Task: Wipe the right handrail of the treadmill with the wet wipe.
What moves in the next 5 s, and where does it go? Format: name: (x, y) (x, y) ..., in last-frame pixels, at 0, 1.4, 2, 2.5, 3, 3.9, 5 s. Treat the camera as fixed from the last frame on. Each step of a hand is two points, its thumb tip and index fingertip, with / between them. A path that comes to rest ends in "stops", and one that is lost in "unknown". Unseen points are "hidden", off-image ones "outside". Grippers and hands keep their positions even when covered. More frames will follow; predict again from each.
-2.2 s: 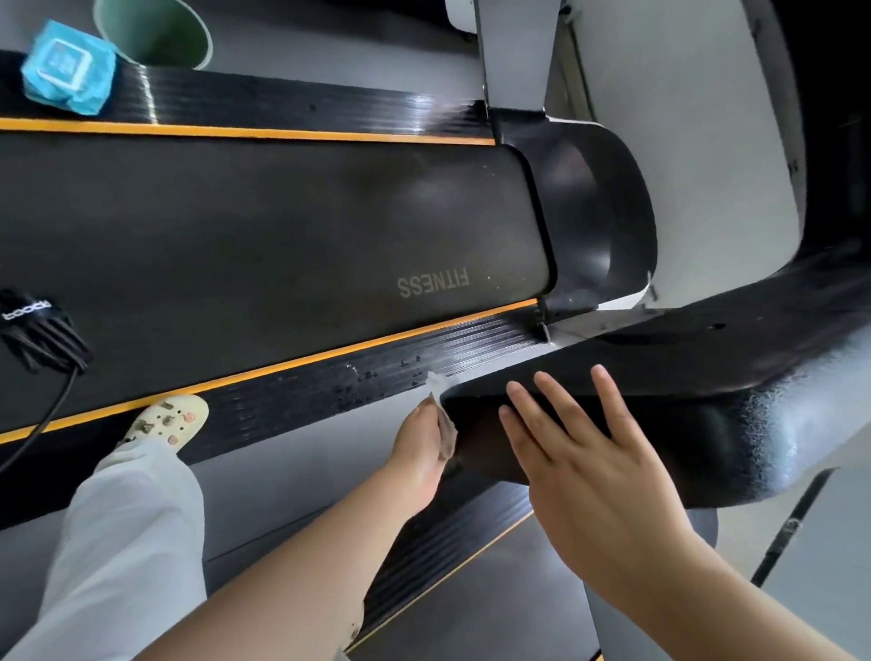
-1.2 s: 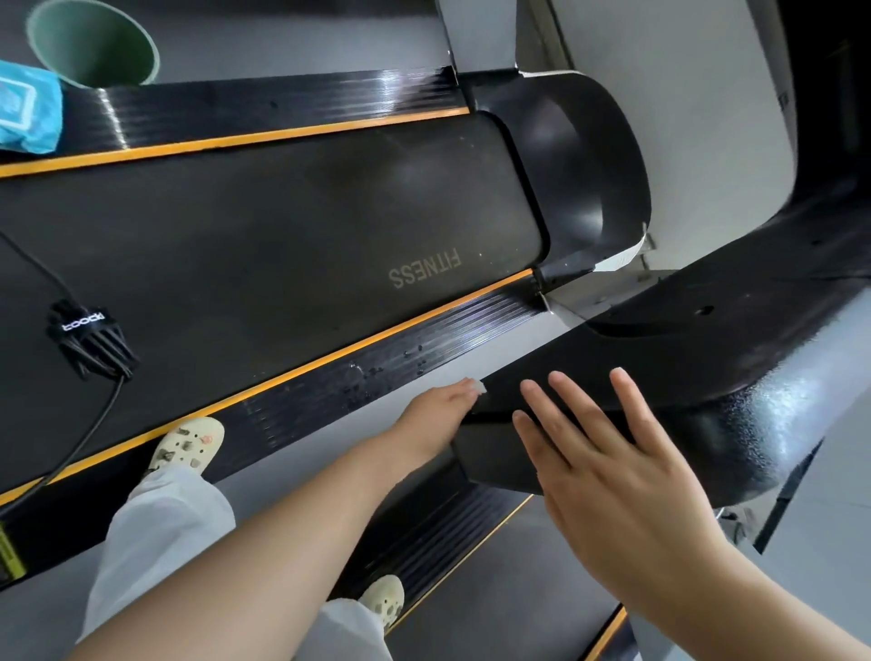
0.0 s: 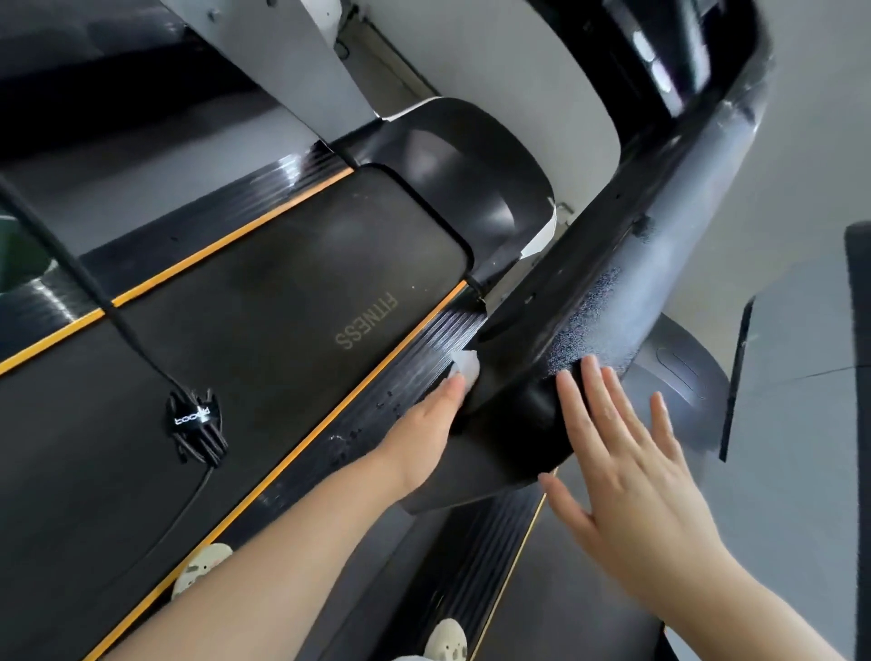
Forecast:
white wet wipe: (465, 368) (658, 355) (619, 310) (615, 319) (646, 351) (677, 269) (680, 254)
left hand: (472, 369)/(482, 355) (644, 332)/(661, 308) (579, 289)/(629, 257) (600, 324)/(623, 291) (636, 353)/(648, 303) (650, 288)/(659, 228) (605, 334)/(678, 241)
right hand: (545, 469)/(562, 377) (636, 390)/(656, 311) (578, 347)/(585, 311) (571, 363)/(575, 321) (652, 400)/(578, 302) (656, 276)/(664, 231) (664, 263)/(694, 246)

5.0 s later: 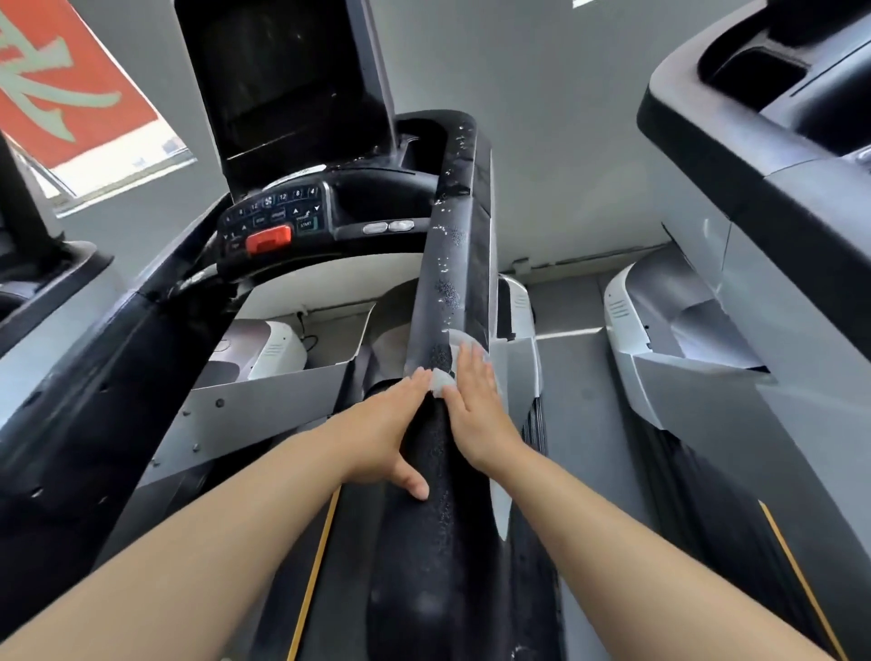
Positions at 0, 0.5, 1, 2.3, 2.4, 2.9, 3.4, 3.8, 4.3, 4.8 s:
white wet wipe: (456, 357) (470, 331) (473, 343) (481, 374) (473, 386) (461, 357) (485, 356) (490, 371) (492, 441) (476, 545)
left hand: (432, 493)/(434, 363) (433, 491)/(440, 356) (429, 496)/(438, 360) (448, 390)/(497, 371) (438, 410)/(481, 394) (412, 447)/(427, 340) (427, 447)/(467, 328) (426, 446)/(467, 329) (422, 451)/(464, 332) (419, 450)/(461, 335)
right hand: (448, 379)/(464, 337) (462, 343)/(475, 317) (460, 361)/(475, 332) (470, 403)/(468, 377) (490, 394)/(479, 384) (434, 386)/(452, 340) (476, 377)/(485, 345) (487, 393)/(489, 364) (493, 484)/(494, 435) (454, 601)/(451, 525)

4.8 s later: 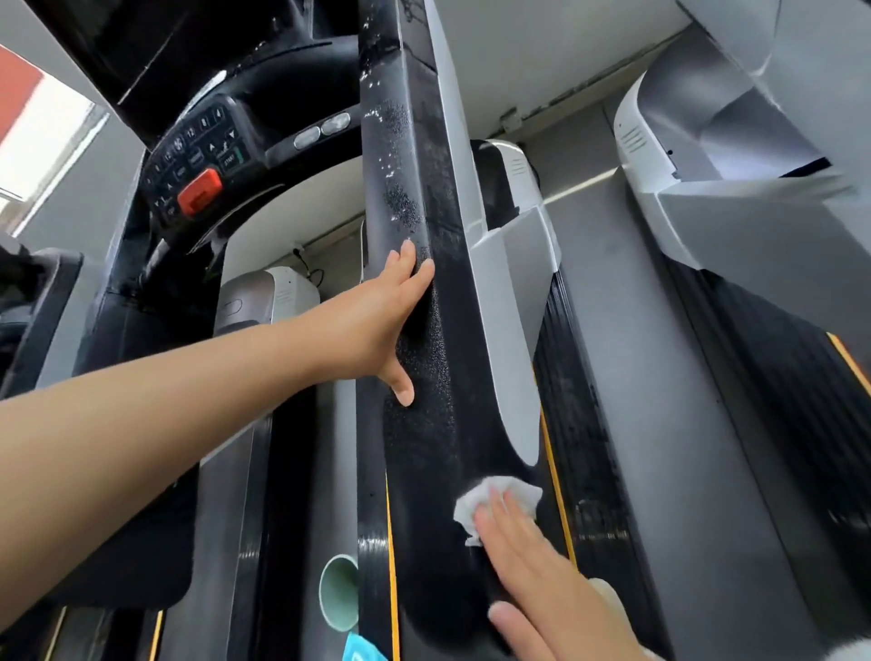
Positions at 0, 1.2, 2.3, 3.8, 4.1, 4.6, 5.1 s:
white wet wipe: (495, 502) (492, 514) (492, 515) (510, 576) (533, 463) (506, 434) (510, 357)
left hand: (411, 409)/(428, 255) (413, 405)/(432, 263) (446, 568)/(440, 384) (441, 567)/(437, 383) (442, 572)/(441, 388) (476, 340)/(474, 311) (450, 251)/(466, 242)
right hand: (481, 571)/(464, 484) (497, 599)/(464, 506) (488, 601)/(475, 505) outside/(488, 572) (525, 504)/(524, 450) (513, 488)/(508, 432) (515, 380)/(507, 354)

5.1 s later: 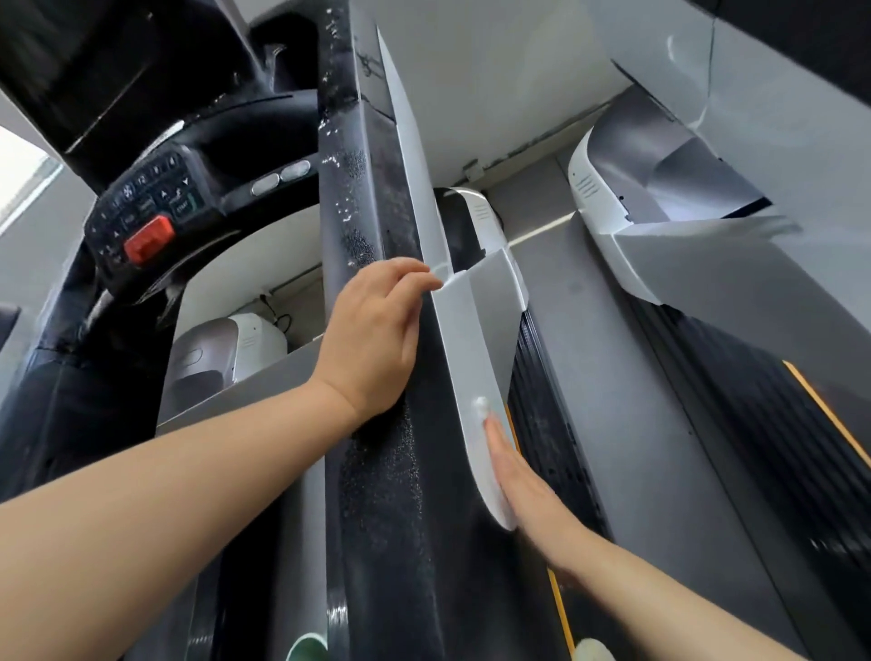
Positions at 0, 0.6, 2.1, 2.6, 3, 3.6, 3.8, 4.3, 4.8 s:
white wet wipe: (482, 408) (425, 362) (468, 356) (458, 477) (476, 482) (497, 431) (487, 482) (485, 467) (504, 453)
left hand: (411, 296)/(429, 286) (400, 306)/(429, 300) (393, 309)/(417, 309) (395, 308)/(420, 307) (394, 306)/(420, 306) (393, 309)/(419, 306) (393, 308)/(419, 305) (439, 339)/(444, 330) (436, 445)/(459, 434)
right hand: (489, 434)/(479, 404) (432, 417)/(427, 359) (476, 374)/(463, 350) (457, 586)/(455, 460) (465, 549)/(451, 477) (492, 489)/(488, 454) (480, 588)/(489, 483) (498, 535)/(483, 463) (502, 470)/(501, 440)

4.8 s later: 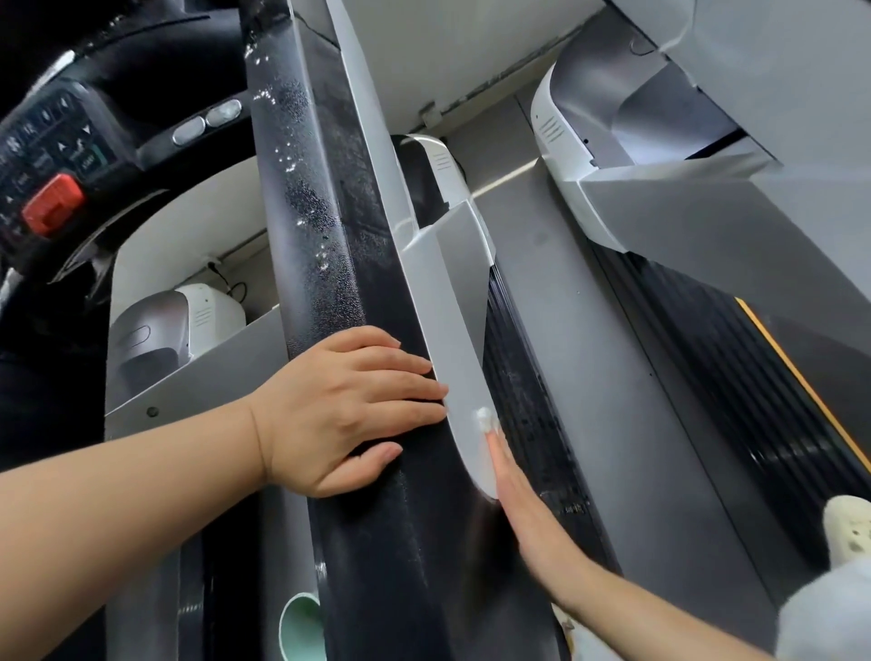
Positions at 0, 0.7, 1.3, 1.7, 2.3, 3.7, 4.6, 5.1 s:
white wet wipe: (486, 420) (468, 443) (454, 389) (459, 322) (431, 303) (431, 266) (432, 239) (418, 257)
left hand: (416, 426)/(439, 407) (417, 423)/(441, 405) (415, 425)/(440, 405) (416, 421)/(439, 406) (402, 435)/(436, 404) (406, 429)/(434, 409) (400, 438)/(437, 407) (400, 435)/(438, 405)
right hand: (485, 438)/(482, 406) (468, 514)/(464, 437) (467, 427)/(453, 381) (465, 325)/(452, 327) (429, 313)/(419, 309) (434, 272)/(421, 277) (432, 242)/(418, 274) (431, 284)/(416, 271)

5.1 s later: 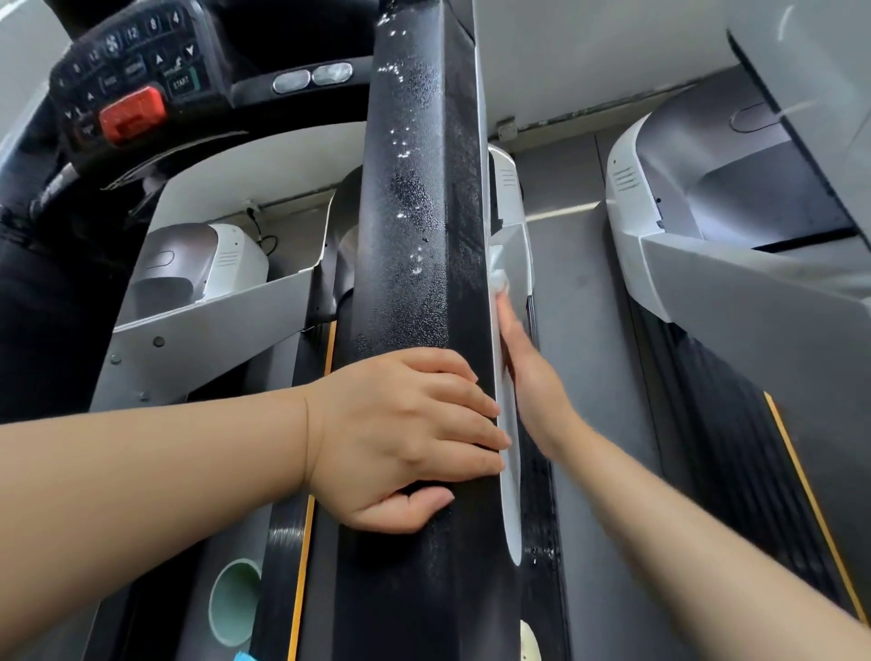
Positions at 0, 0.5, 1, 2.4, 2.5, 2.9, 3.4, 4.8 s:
white wet wipe: (498, 281) (498, 295) (520, 479) (407, 440) (430, 400) (466, 278) (423, 181) (388, 203)
left hand: (453, 479)/(490, 451) (455, 478)/(492, 449) (456, 471)/(494, 446) (349, 424)/(413, 326) (317, 384)/(413, 326) (369, 403)/(432, 321) (367, 398)/(434, 324) (367, 426)/(422, 317)
right hand: (507, 314)/(489, 294) (504, 329)/(487, 301) (522, 498)/(503, 477) (386, 528)/(427, 418) (415, 468)/(442, 379) (438, 282)/(458, 266) (411, 190)/(426, 172) (407, 230)/(397, 194)

